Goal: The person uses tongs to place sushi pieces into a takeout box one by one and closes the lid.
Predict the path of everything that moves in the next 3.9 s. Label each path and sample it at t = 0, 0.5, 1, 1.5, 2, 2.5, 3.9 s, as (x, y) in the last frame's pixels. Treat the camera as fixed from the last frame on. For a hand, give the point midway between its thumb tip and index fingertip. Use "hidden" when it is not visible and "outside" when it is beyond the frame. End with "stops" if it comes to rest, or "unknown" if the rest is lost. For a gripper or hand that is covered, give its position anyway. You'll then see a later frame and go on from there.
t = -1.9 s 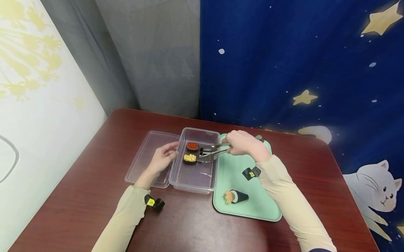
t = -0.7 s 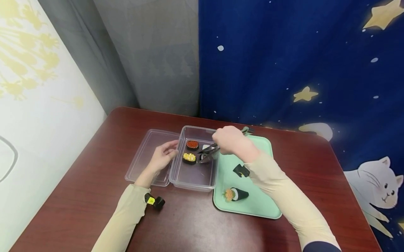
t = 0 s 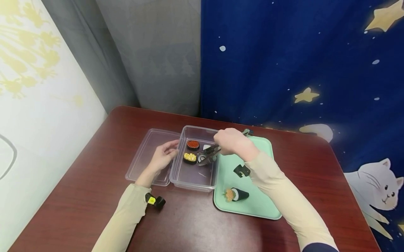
metal serving tongs: (221, 148) (219, 150) (220, 150) (238, 152) (261, 177) (265, 195) (266, 194)
cone-shaped sushi hand roll: (236, 195) (236, 195) (236, 195) (236, 195) (236, 195) (236, 195) (241, 185)
right hand: (221, 147) (219, 151) (217, 151) (238, 154) (264, 181) (272, 199) (270, 200)

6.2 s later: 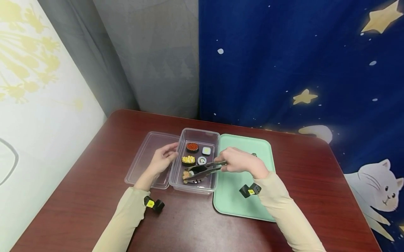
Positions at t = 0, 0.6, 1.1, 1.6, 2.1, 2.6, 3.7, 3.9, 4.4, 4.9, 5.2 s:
metal serving tongs: (218, 165) (219, 165) (235, 161) (264, 159) (288, 168) (293, 178) stops
left hand: (174, 149) (174, 149) (174, 149) (174, 149) (174, 149) (174, 149) (173, 149) (173, 149) (159, 144) (132, 151) (127, 155)
right hand: (215, 166) (215, 167) (234, 163) (264, 163) (285, 169) (289, 177) (290, 174) (288, 169) (260, 149) (211, 141) (184, 144)

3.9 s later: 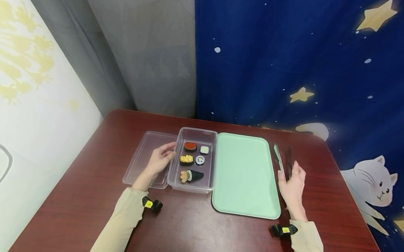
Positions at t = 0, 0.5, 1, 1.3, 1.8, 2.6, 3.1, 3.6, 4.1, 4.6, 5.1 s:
clear plastic lid: (151, 160) (151, 160) (151, 160) (151, 160) (151, 160) (149, 158) (142, 161) (135, 160) (124, 153) (119, 142) (113, 147)
left hand: (171, 148) (157, 144) (130, 151) (125, 155) (126, 156) (123, 158) (114, 161) (107, 160) (96, 155) (91, 150) (86, 143)
right hand: (285, 167) (258, 147) (209, 140) (182, 143) (150, 152) (142, 162) (144, 167) (146, 164) (142, 153) (143, 148) (138, 142)

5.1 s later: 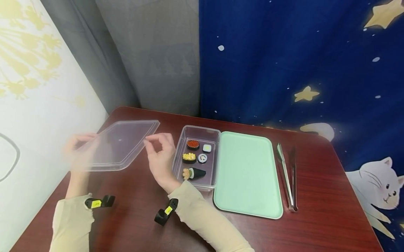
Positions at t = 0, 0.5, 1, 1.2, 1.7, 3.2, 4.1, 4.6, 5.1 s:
clear plastic lid: (117, 143) (117, 140) (134, 134) (148, 131) (181, 129) (196, 154) stops
left hand: (91, 139) (89, 133) (105, 127) (116, 127) (149, 125) (173, 150) (172, 140) (181, 130) (177, 142)
right hand: (141, 139) (140, 136) (157, 131) (171, 130) (203, 131) (215, 155) (219, 143) (214, 133) (216, 142)

